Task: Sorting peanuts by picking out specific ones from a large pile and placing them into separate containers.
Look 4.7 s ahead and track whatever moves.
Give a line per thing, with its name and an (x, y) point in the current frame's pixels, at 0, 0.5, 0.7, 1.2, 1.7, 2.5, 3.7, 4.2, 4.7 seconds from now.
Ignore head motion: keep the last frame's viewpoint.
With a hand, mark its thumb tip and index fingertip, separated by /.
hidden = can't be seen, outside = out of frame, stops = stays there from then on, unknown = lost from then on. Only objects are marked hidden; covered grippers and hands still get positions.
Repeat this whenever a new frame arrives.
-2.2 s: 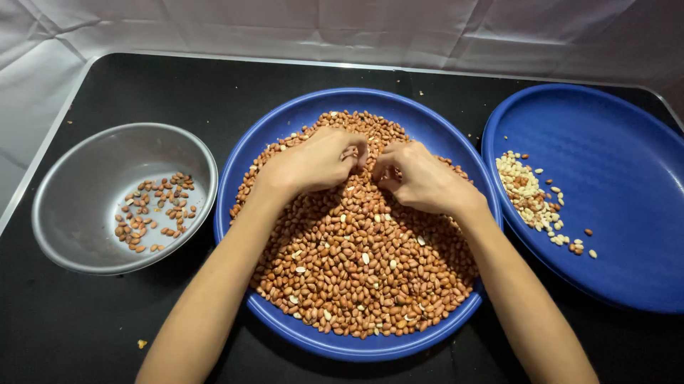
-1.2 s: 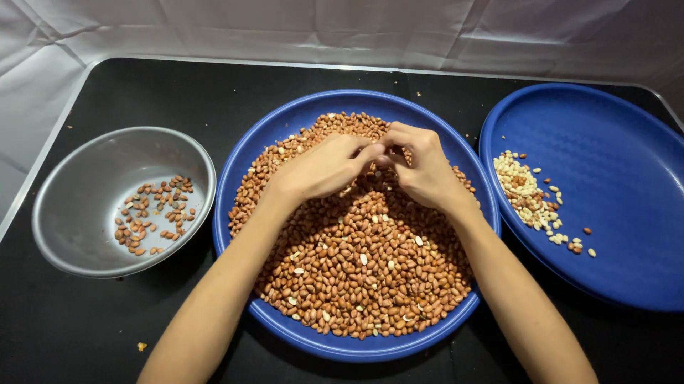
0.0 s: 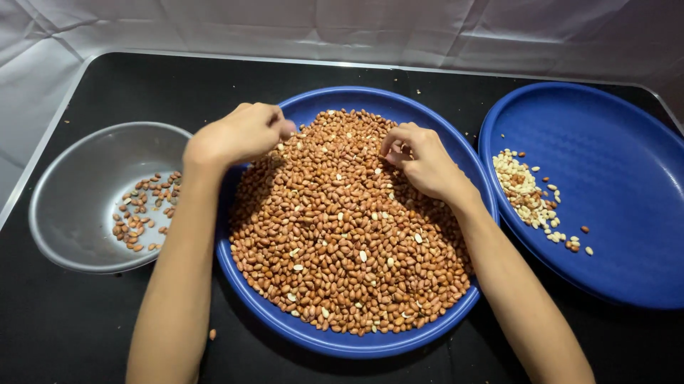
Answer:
left hand: (281, 129)/(283, 142) (284, 145)/(283, 148) (284, 147)/(285, 151) (302, 152)/(302, 156) (338, 170)/(340, 172) (362, 168)/(377, 162) (322, 162)/(328, 171) (334, 165)/(335, 171) (337, 181)/(337, 184)
right hand: (385, 158)/(385, 156) (382, 164)/(384, 160) (389, 164)/(387, 161) (378, 180)/(380, 175) (385, 165)/(390, 163) (383, 164)/(388, 160) (535, 143)/(526, 141) (412, 176)/(405, 170) (407, 176)/(406, 177)

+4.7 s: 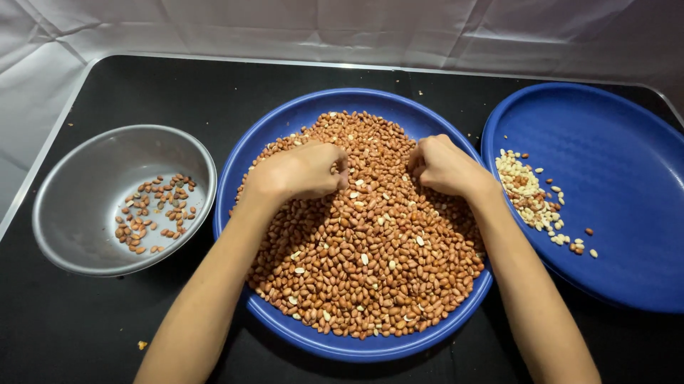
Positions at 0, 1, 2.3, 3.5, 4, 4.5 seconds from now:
left hand: (339, 183)/(340, 186) (339, 167)/(336, 175) (273, 153)/(261, 158) (355, 181)/(353, 182) (335, 162)/(321, 177) (349, 159)/(332, 180)
right hand: (409, 177)/(409, 178) (417, 180)/(413, 181) (413, 181)/(414, 182) (397, 187)/(397, 191) (510, 147)/(509, 158) (450, 169)/(442, 159)

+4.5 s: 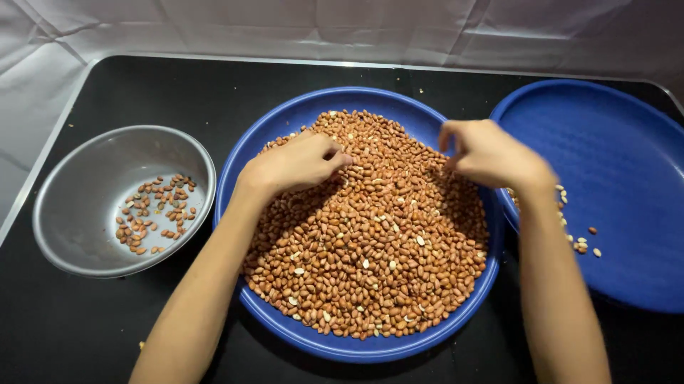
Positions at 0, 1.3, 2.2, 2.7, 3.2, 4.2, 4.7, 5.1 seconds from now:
left hand: (347, 158)/(330, 179) (337, 169)/(340, 180) (332, 169)/(330, 163) (313, 140)/(325, 145) (286, 150)/(282, 161) (307, 165)/(299, 166) (317, 169)/(323, 168) (345, 181)/(354, 183)
right hand: (449, 167)/(441, 157) (419, 167)/(408, 169) (407, 176)/(403, 176) (425, 164)/(412, 166) (522, 139)/(524, 148) (446, 179)/(450, 175) (426, 186)/(420, 186) (389, 197)/(389, 203)

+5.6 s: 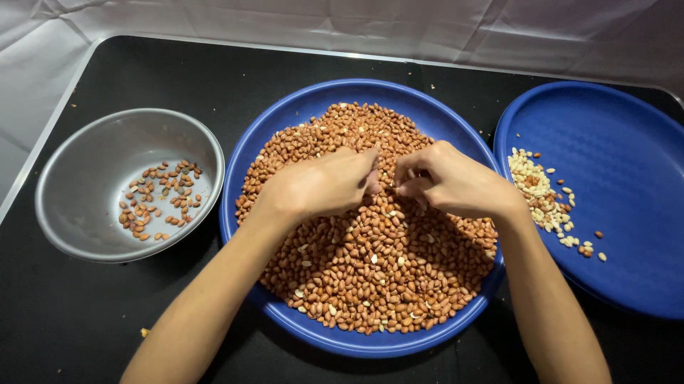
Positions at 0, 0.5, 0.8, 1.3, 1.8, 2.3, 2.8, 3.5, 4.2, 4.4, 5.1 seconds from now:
left hand: (362, 174)/(373, 179) (360, 174)/(362, 195) (357, 179)/(361, 193) (387, 152)/(387, 158) (318, 143)/(318, 151) (323, 160)/(309, 171) (347, 173)/(338, 175) (374, 166)/(357, 185) (388, 201)/(383, 204) (379, 206)/(383, 207) (376, 198)/(387, 199)
right hand: (403, 191)/(405, 199) (408, 188)/(387, 190) (401, 185)/(394, 183) (397, 161)/(396, 164) (464, 148)/(474, 164) (533, 147)/(553, 166) (396, 158)/(380, 150) (397, 173)/(395, 164) (428, 195)/(444, 195) (424, 201)/(433, 204) (432, 213)/(430, 212)

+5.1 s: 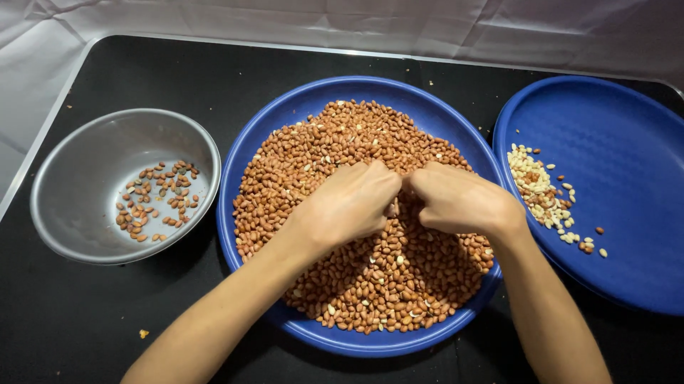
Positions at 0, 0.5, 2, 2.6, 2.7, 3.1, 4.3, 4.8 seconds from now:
pale split peanut: hidden hidden hidden hidden hidden (395, 167) (402, 159) (408, 151)
left hand: (374, 197)/(385, 198) (368, 202)/(378, 207) (363, 174)/(352, 182) (373, 169)/(372, 179) (373, 165)/(378, 177) (388, 162)/(393, 143) (385, 148)/(389, 145) (391, 148)/(382, 156)
right hand: (430, 211)/(428, 210) (443, 200)/(427, 210) (567, 139)/(546, 145) (455, 156)/(449, 158) (428, 165)/(426, 166) (395, 168)/(391, 157) (400, 161)/(395, 146) (403, 161)/(405, 154)

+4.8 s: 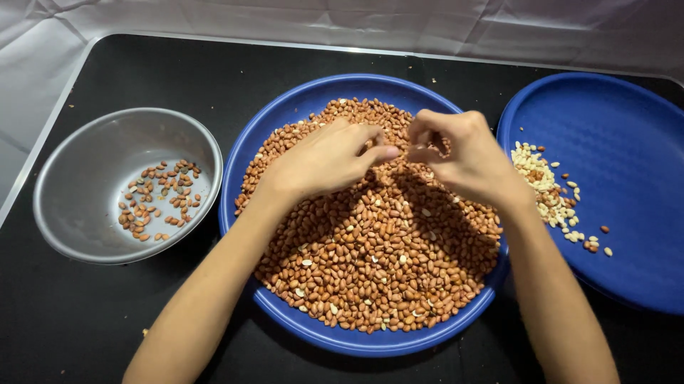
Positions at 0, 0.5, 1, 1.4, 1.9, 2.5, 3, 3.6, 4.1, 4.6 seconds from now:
pale split peanut: (410, 149) (535, 136) hidden hidden hidden hidden hidden hidden hidden hidden
left hand: (393, 147)/(384, 155) (308, 152)/(320, 161) (319, 154)/(322, 165) (307, 160)/(295, 166) (310, 163)/(297, 169) (319, 153)/(314, 159) (307, 145)/(304, 156) (328, 154)/(322, 164) (336, 158)/(326, 167) (389, 157)/(393, 150)
right hand: (405, 159)/(407, 152) (550, 144)/(537, 143) (484, 165)/(474, 152) (422, 206)/(428, 204) (428, 204)/(427, 199) (433, 191)/(435, 192) (494, 171)/(478, 170) (519, 156)/(494, 155) (435, 177)/(421, 168) (398, 161)/(391, 157)

